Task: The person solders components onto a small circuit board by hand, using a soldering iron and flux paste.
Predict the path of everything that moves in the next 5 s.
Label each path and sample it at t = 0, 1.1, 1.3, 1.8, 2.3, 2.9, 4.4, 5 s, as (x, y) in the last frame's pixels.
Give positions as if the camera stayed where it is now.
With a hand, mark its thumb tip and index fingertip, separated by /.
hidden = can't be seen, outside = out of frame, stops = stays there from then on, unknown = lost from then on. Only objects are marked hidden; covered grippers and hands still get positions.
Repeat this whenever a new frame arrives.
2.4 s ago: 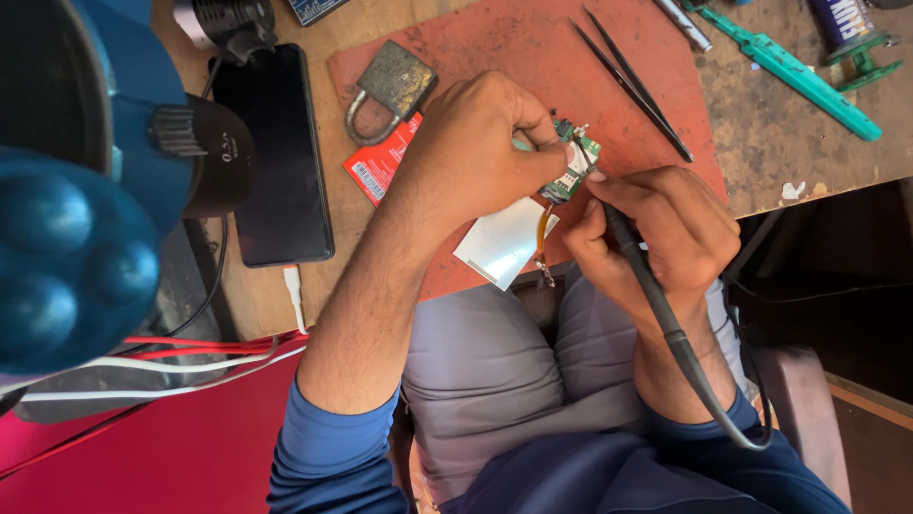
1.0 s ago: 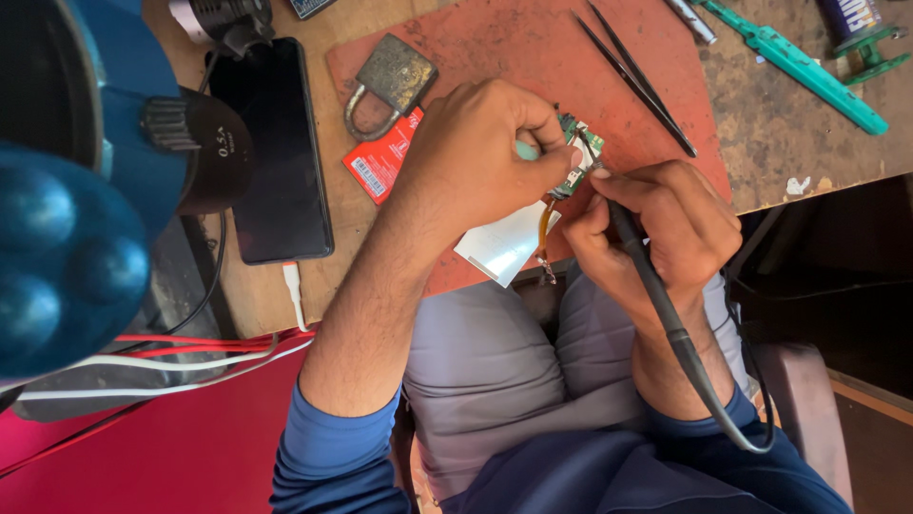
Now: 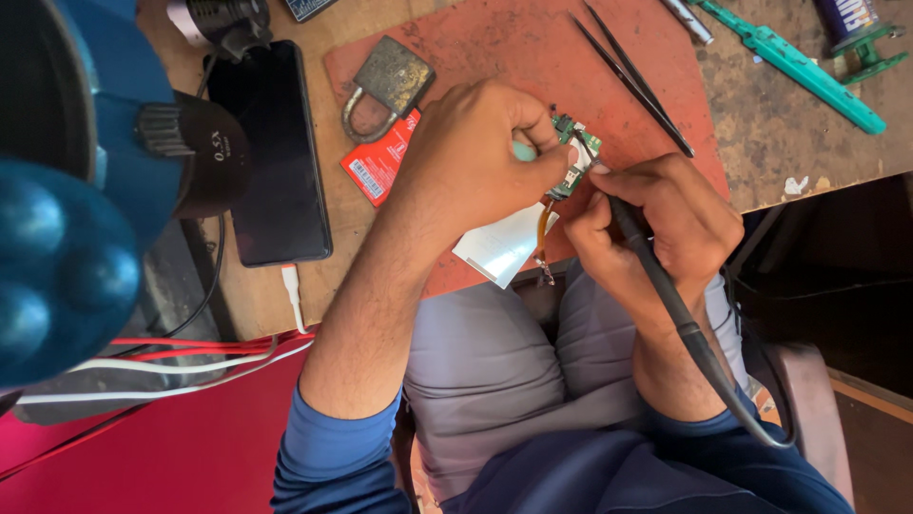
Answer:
left hand: (571, 154)/(548, 155) (553, 147)/(533, 146) (552, 149)/(535, 144) (555, 153)/(538, 148) (550, 143)/(535, 142) (550, 150)/(538, 144) (553, 154)/(534, 154) (550, 158)/(533, 155)

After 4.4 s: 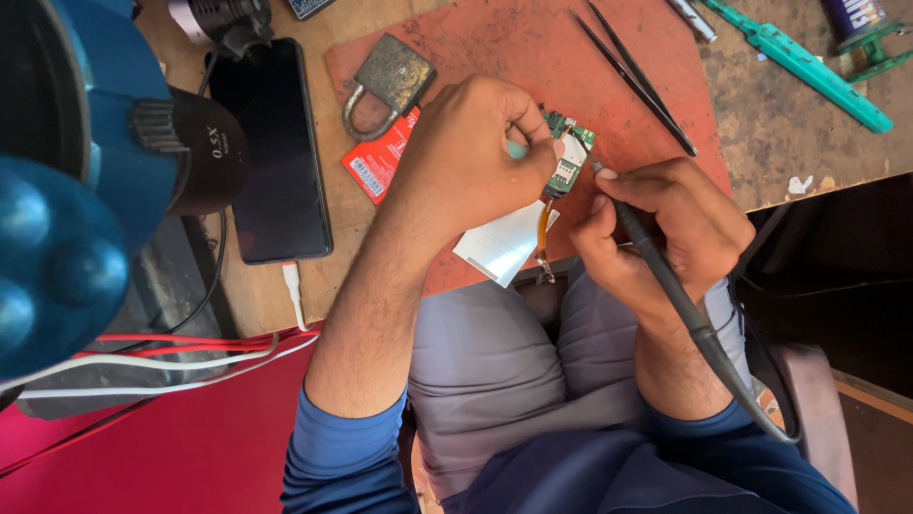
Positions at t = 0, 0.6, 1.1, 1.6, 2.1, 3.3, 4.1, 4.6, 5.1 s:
green circuit board with attached display: (566, 154) (567, 157) (569, 157) (570, 156) (568, 156) (560, 160) (545, 153) stops
black soldering iron: (655, 260) (648, 258) (653, 257) (660, 253) (655, 256) (704, 256) (710, 255) (667, 255) (649, 246)
small round teal spool: (515, 147) (515, 148) (517, 150) (517, 149) (516, 149) (524, 19) (476, 0) stops
left hand: (552, 151)/(533, 151) (549, 155)/(532, 152) (551, 154)/(537, 151) (552, 148)/(533, 144) (554, 149)/(530, 151) (544, 31)/outside (551, 188)/(495, 141) (547, 188)/(516, 130) (551, 176)/(523, 122)
right hand: (597, 191)/(616, 174) (590, 191)/(608, 174) (596, 190)/(606, 172) (599, 192)/(609, 169) (594, 192)/(606, 169) (650, 183)/(669, 177) (654, 186)/(673, 176) (613, 195)/(630, 174) (595, 184)/(614, 164)

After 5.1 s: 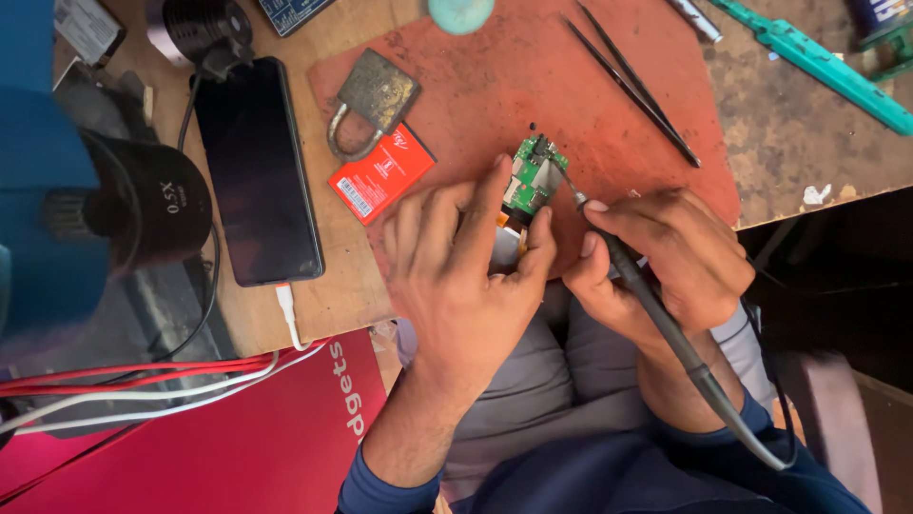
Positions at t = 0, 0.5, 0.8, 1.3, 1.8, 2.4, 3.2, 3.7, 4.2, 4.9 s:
green circuit board with attached display: (532, 177) (533, 178) (533, 178) (533, 179) (535, 179) (535, 181) (516, 176) (568, 192) (508, 207) (519, 203)
black soldering iron: (642, 290) (639, 286) (639, 285) (638, 287) (639, 288) (638, 290) (762, 293) hidden hidden hidden
left hand: (539, 211)/(504, 161) (536, 208)/(505, 159) (537, 208)/(506, 162) (538, 209)/(505, 164) (538, 208)/(505, 165) (539, 209)/(505, 167) (525, 212)/(484, 157) (592, 315)/(516, 211) (486, 284)/(468, 211) (530, 240)/(493, 190)
right hand: (586, 221)/(605, 201) (584, 217)/(602, 198) (584, 218)/(605, 199) (585, 217)/(604, 200) (587, 219)/(605, 201) (586, 220)/(605, 202) (738, 241)/(760, 221) unknown

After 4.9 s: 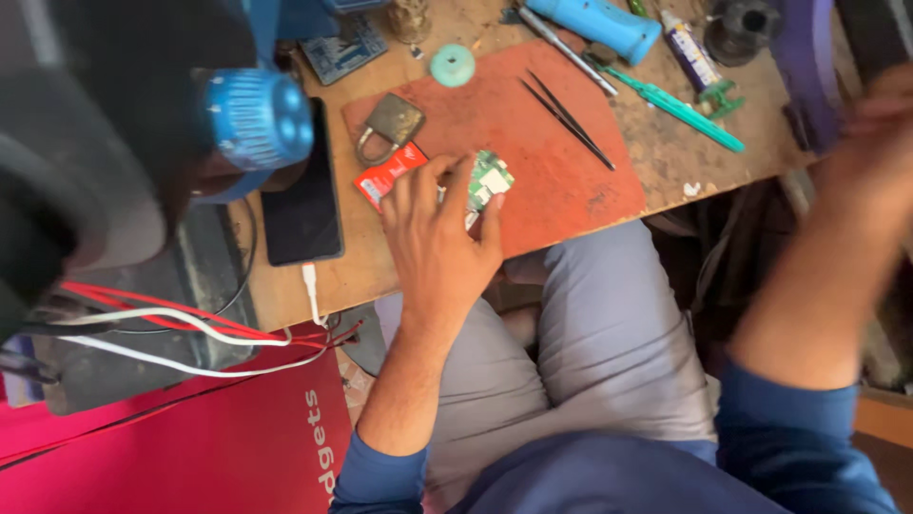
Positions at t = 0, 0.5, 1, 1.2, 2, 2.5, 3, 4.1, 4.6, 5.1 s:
green circuit board with attached display: (488, 180) (488, 179) (496, 185) (502, 183) (513, 193) (518, 185) (518, 177) (506, 175) stops
grimy squeeze bottle with needle tip: (409, 19) (471, 20) (537, 21) (671, 132) (677, 177) (669, 202) (635, 208) (625, 226) (778, 87) (801, 43)
left hand: (498, 198)/(471, 157) (492, 207)/(472, 160) (499, 212)/(472, 161) (503, 211)/(477, 162) (513, 223)/(490, 172) (535, 259)/(464, 192) (520, 211)/(485, 153) (515, 200)/(505, 171) stops

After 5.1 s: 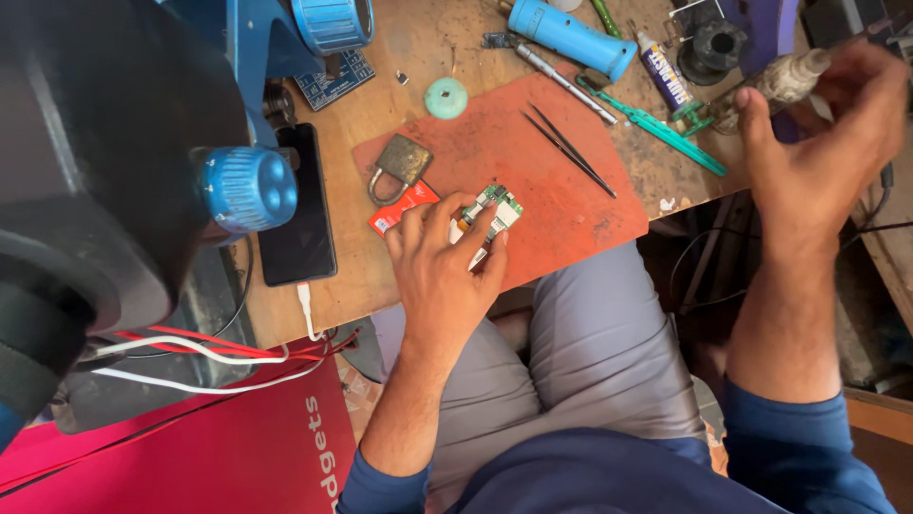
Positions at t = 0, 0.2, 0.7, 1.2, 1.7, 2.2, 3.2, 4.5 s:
grimy squeeze bottle with needle tip: (770, 87) (749, 98) stops
teal toothbrush: (663, 131) (663, 131) (636, 88) (534, 221) (524, 226) (527, 240) (526, 234) (534, 239)
right hand: (758, 110)/(845, 65) (717, 123)/(734, 101) (653, 130)/(646, 77) (553, 281)/(532, 214) (535, 283)/(526, 215) (527, 287)/(520, 219) (533, 276)/(520, 216) (550, 277)/(525, 216)

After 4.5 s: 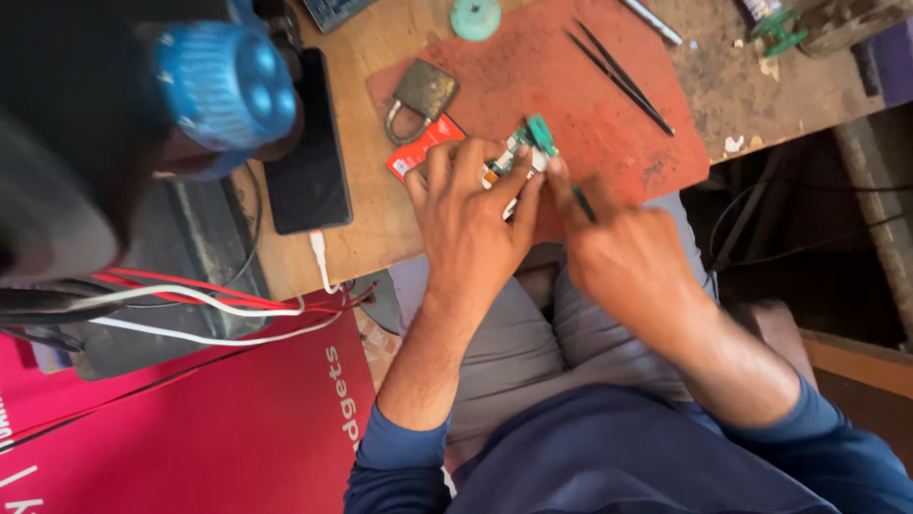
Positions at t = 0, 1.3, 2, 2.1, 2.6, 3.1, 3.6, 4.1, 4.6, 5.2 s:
green circuit board with attached display: (519, 157) (521, 154) (526, 157) (525, 153) (522, 158) (524, 154) (555, 217) (573, 272) (577, 282) (582, 284)
teal toothbrush: (573, 188) (569, 187) (720, 81) (763, 21) (739, 37) stops
left hand: (538, 180)/(528, 156) (535, 184)/(530, 157) (544, 183)/(525, 154) (531, 181)/(518, 148) (518, 182)/(496, 132) (515, 182)/(493, 136) (525, 265)/(514, 217) (547, 331)/(533, 268) (553, 345)/(538, 280) (548, 340)/(537, 278)
right hand: (588, 232)/(565, 162) (580, 239)/(565, 166) (726, 143)/(703, 92) (724, 61)/(711, 19) (560, 191)/(573, 140) (537, 194)/(531, 167) (591, 245)/(587, 251) (621, 299)/(611, 308) (630, 308)/(617, 314) (632, 312)/(623, 317)

